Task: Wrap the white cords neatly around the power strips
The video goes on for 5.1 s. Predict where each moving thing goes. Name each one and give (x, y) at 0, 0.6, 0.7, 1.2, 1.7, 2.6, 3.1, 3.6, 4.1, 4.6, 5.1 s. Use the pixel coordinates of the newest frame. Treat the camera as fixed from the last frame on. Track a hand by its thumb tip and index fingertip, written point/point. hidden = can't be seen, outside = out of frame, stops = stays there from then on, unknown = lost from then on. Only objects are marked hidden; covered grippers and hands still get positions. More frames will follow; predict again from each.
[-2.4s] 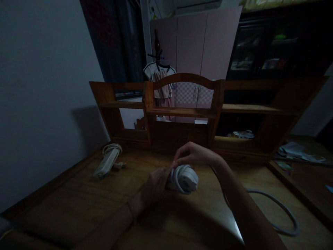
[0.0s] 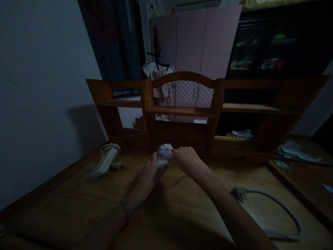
white power strip with grey-white cord: (162, 160) (169, 170) (170, 172) (170, 177) (178, 181) (171, 170) (150, 158) (150, 159) (162, 162) (172, 174) (179, 179)
left hand: (167, 163)/(159, 155) (173, 175)/(172, 160) (173, 177)/(173, 161) (175, 179)/(173, 165) (181, 191)/(181, 172) (176, 179)/(165, 155) (155, 152)/(151, 147) (155, 152)/(151, 149) (168, 165)/(162, 151) (179, 181)/(174, 159) (181, 195)/(172, 164)
right hand: (177, 156)/(176, 158) (182, 161)/(181, 161) (182, 164)/(180, 164) (174, 167)/(173, 167) (180, 172)/(181, 167) (175, 157)/(174, 160) (175, 152)/(172, 153) (178, 153)/(179, 156) (174, 158)/(174, 162) (174, 166)/(175, 162) (178, 165)/(173, 165)

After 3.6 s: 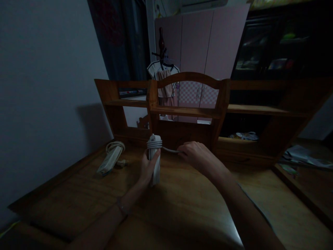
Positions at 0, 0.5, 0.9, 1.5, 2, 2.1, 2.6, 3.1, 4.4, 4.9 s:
white power strip with grey-white cord: (155, 158) (166, 161) (176, 174) (183, 178) (160, 163) (160, 163) (159, 161) (166, 158) (178, 176) (181, 180)
left hand: (159, 151)/(156, 148) (172, 164)/(166, 150) (182, 180)/(177, 159) (185, 195)/(176, 164) (160, 153)/(161, 157) unknown
right hand: (182, 153)/(183, 156) (179, 158)/(178, 161) (178, 165)/(180, 161) (182, 165)/(177, 164) (176, 161)/(177, 162) (179, 157)/(179, 159) (179, 153)/(181, 154) (178, 157)/(177, 159) (186, 157)/(187, 158) (188, 155)/(189, 155)

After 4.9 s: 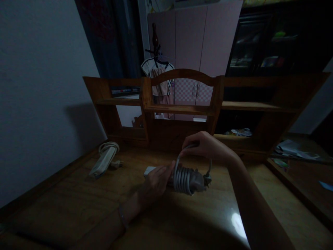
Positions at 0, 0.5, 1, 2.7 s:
white power strip with grey-white cord: (176, 178) (167, 162) (152, 158) (162, 168)
left hand: (170, 178)/(177, 165) (172, 172)/(160, 152) (155, 152)/(153, 149) (166, 159)/(168, 161)

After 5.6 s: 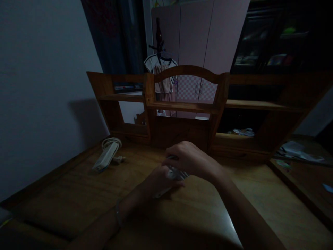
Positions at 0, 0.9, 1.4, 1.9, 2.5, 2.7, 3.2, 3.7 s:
white power strip with grey-white cord: (173, 175) (172, 164) (161, 156) (160, 158) (163, 162) stops
left hand: (182, 181)/(178, 173) (175, 172)/(169, 159) (166, 153)/(164, 155) unknown
right hand: (165, 163)/(170, 165) (177, 156)/(174, 155) (173, 151)/(172, 156) (175, 158)/(170, 151) (174, 162)/(172, 156) (173, 164)/(171, 155) (165, 156)/(169, 149) (160, 158)/(168, 141)

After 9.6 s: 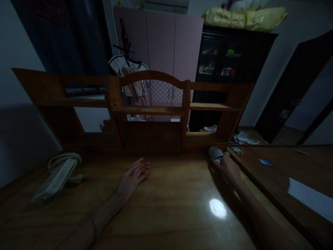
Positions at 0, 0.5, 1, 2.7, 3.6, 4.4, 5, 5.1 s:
white power strip with grey-white cord: (220, 161) (220, 161) (218, 161) (228, 167) stops
cream power strip with cream cord: (57, 178) (57, 178) (57, 178) (57, 178) hidden (151, 159) (137, 144) (135, 138)
left hand: (139, 166)/(143, 159) (139, 166)/(142, 159) (139, 166)/(143, 159) (127, 151)/(126, 152) unknown
right hand: (214, 159)/(222, 159) (214, 159)/(222, 160) (212, 160)/(215, 147) (205, 164)/(209, 170) (204, 168)/(205, 174) (162, 144)/(162, 148) (165, 144)/(167, 147) (166, 144)/(170, 150)

